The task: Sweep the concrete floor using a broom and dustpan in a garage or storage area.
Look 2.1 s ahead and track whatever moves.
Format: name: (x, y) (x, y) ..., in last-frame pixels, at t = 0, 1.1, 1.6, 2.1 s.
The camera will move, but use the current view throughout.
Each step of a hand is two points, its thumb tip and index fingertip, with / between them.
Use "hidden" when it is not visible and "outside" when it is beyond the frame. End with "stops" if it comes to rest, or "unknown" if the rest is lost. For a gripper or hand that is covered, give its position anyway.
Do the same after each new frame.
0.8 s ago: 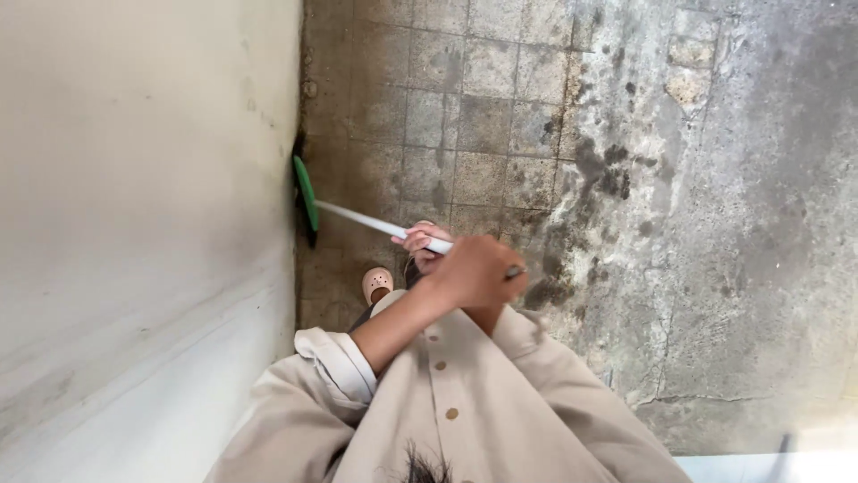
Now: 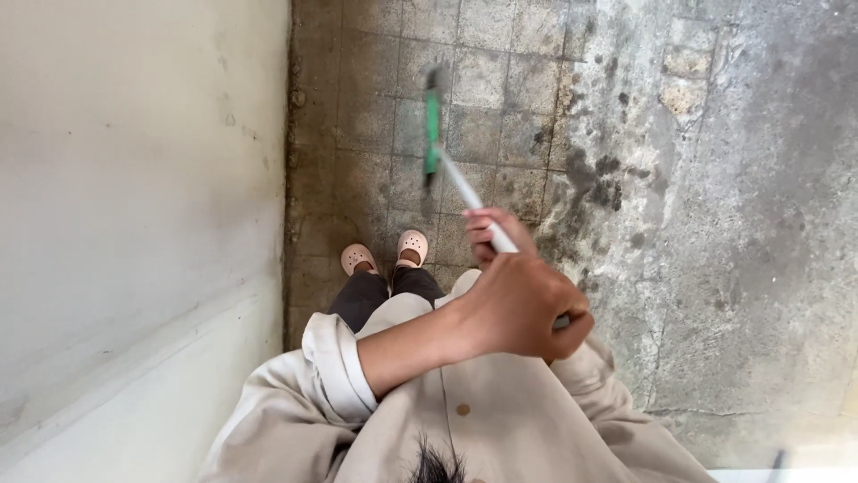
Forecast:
green broom with white handle: (459, 181) (435, 100) (290, 63) (450, 12)
left hand: (573, 308)/(549, 325) (452, 179)/(439, 192) (381, 136)/(365, 148) (446, 75)/(427, 84)
right hand: (477, 209)/(466, 214) (447, 136)/(447, 142) (341, 105)/(327, 110) (456, 67)/(455, 74)

